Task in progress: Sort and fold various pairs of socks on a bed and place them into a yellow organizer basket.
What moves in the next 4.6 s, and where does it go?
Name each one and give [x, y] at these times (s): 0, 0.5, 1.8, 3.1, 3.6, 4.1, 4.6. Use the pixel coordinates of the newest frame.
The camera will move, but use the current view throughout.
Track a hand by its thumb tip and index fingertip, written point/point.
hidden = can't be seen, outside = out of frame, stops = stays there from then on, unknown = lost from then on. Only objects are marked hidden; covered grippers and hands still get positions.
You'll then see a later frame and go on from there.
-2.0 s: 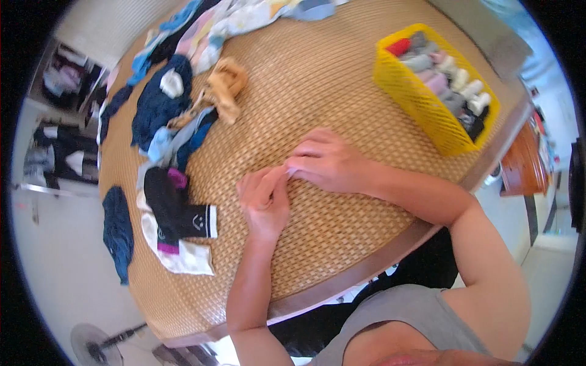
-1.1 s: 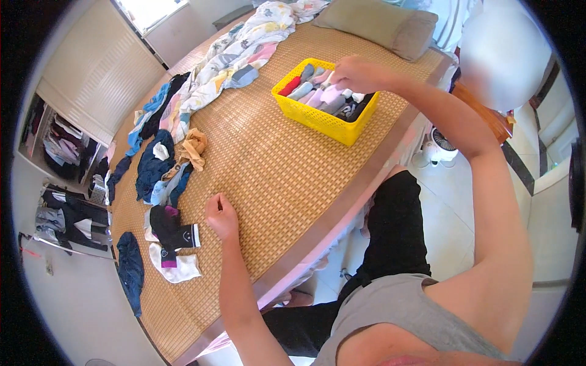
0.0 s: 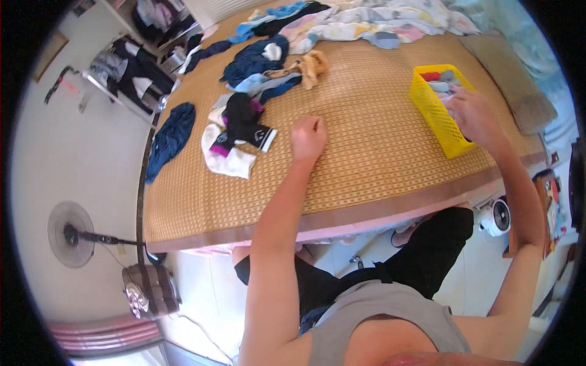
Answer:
black smiley sock with white stripes: [245, 121] [237, 125] [332, 163] [323, 156] [325, 155] [321, 156] [321, 159]
left hand: [321, 119]/[321, 123] [338, 134]/[333, 122] [339, 202]/[339, 189] [317, 177]/[309, 183] [320, 182]/[315, 174] [318, 179]/[313, 175] [318, 186]/[319, 179]
right hand: [450, 110]/[451, 105] [277, 145]/[254, 140] [363, 188]/[355, 182] [332, 149]/[338, 146] [336, 174]/[335, 169] [334, 169]/[336, 167] [342, 175]/[337, 173]

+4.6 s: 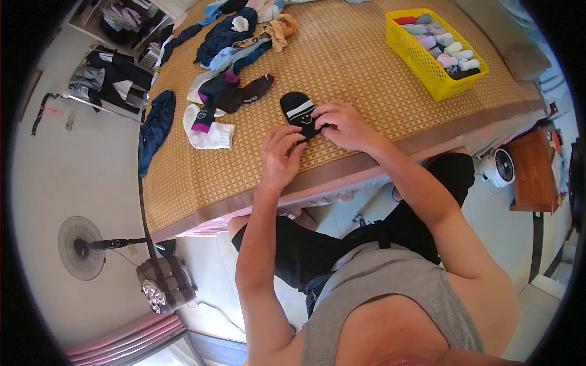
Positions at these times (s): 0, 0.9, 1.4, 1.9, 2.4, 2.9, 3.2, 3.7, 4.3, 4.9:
left hand: [301, 143]/[302, 135] [312, 139]/[306, 133] [308, 133]/[302, 132] [304, 131]/[297, 129] [303, 126]/[298, 124] [304, 128]/[300, 120] [301, 124]/[297, 120] [302, 125]/[296, 120] stops
right hand: [326, 129]/[321, 128] [322, 132]/[319, 128] [316, 125]/[316, 116] [313, 128]/[313, 122] [309, 120]/[314, 115] [310, 122]/[316, 116] [310, 125]/[307, 119] [306, 119]/[305, 113] [307, 119]/[311, 116] [310, 123]/[308, 118]

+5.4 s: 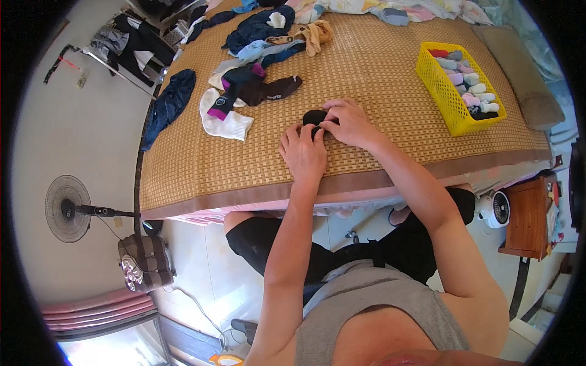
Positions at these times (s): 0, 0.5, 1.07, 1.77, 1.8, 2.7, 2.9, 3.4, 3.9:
left hand: [319, 130]/[311, 126] [313, 124]/[304, 122] [313, 126]/[306, 120] [309, 116]/[301, 115] [309, 116]/[301, 114] [314, 123]/[312, 117] stops
right hand: [323, 125]/[328, 124] [324, 128]/[325, 119] [323, 122]/[323, 113] [319, 115]/[318, 108] [319, 116]/[317, 109] [322, 117]/[318, 113] stops

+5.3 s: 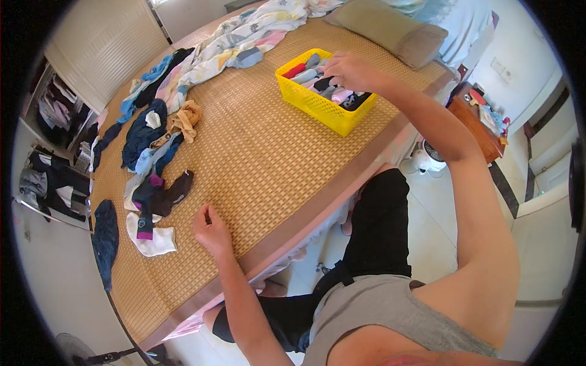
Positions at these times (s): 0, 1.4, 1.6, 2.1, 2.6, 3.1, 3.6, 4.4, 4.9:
dark brown sock with white lettering: [173, 194] [186, 198] [215, 196] [227, 204] [214, 199] stops
left hand: [210, 207]/[207, 205] [210, 207]/[193, 196] [218, 204]/[208, 189] [238, 217]/[226, 203] [224, 216]/[207, 211] [223, 218]/[212, 214] [228, 225]/[220, 216] [225, 219]/[218, 218] [225, 218]/[217, 215]
right hand: [333, 84]/[325, 77] [222, 184]/[217, 182] [254, 193]/[251, 190] [249, 197]/[246, 190] [195, 181]/[190, 173] [240, 210]/[233, 205] [236, 207]/[232, 204] stops

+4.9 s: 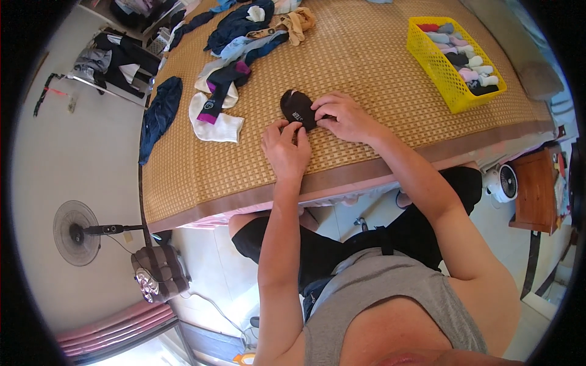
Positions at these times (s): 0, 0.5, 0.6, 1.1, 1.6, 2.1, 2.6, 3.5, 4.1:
dark brown sock with white lettering: [299, 110] [297, 106] [298, 106] [298, 105] [296, 103] [297, 102] [294, 100] [291, 101] [289, 99]
left hand: [303, 130]/[297, 123] [302, 122]/[295, 122] [301, 120]/[295, 122] [304, 124]/[299, 118] [300, 118]/[293, 117] [301, 118]/[298, 113] [298, 114]/[289, 111] [296, 113]/[290, 106] [292, 107]/[284, 101]
right hand: [320, 123]/[321, 120] [317, 126]/[313, 120] [316, 125]/[313, 119] [312, 117]/[313, 112] [312, 119]/[308, 110] [309, 115]/[309, 108] [307, 112]/[305, 103] [304, 103]/[298, 96] [299, 101]/[298, 96]

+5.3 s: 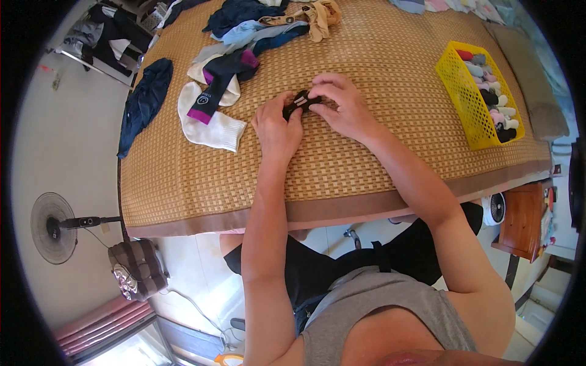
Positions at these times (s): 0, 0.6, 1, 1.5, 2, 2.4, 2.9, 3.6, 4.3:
dark brown sock with white lettering: [301, 102] [302, 103] [308, 102] [305, 104] [305, 103] [305, 104] [311, 111] [301, 114] [310, 111]
left hand: [299, 110]/[292, 96] [300, 110]/[296, 95] [298, 108]/[296, 97] [302, 109]/[300, 98] [298, 109]/[295, 95] [300, 111]/[295, 96] [314, 119]/[309, 98] [303, 116]/[295, 98] [309, 119]/[305, 101]
right hand: [311, 108]/[310, 95] [312, 104]/[310, 96] [312, 105]/[308, 93] [312, 104]/[311, 97] [311, 108]/[307, 96] [311, 105]/[310, 95] [320, 98]/[314, 96] [311, 123]/[305, 102] [316, 123]/[312, 106]

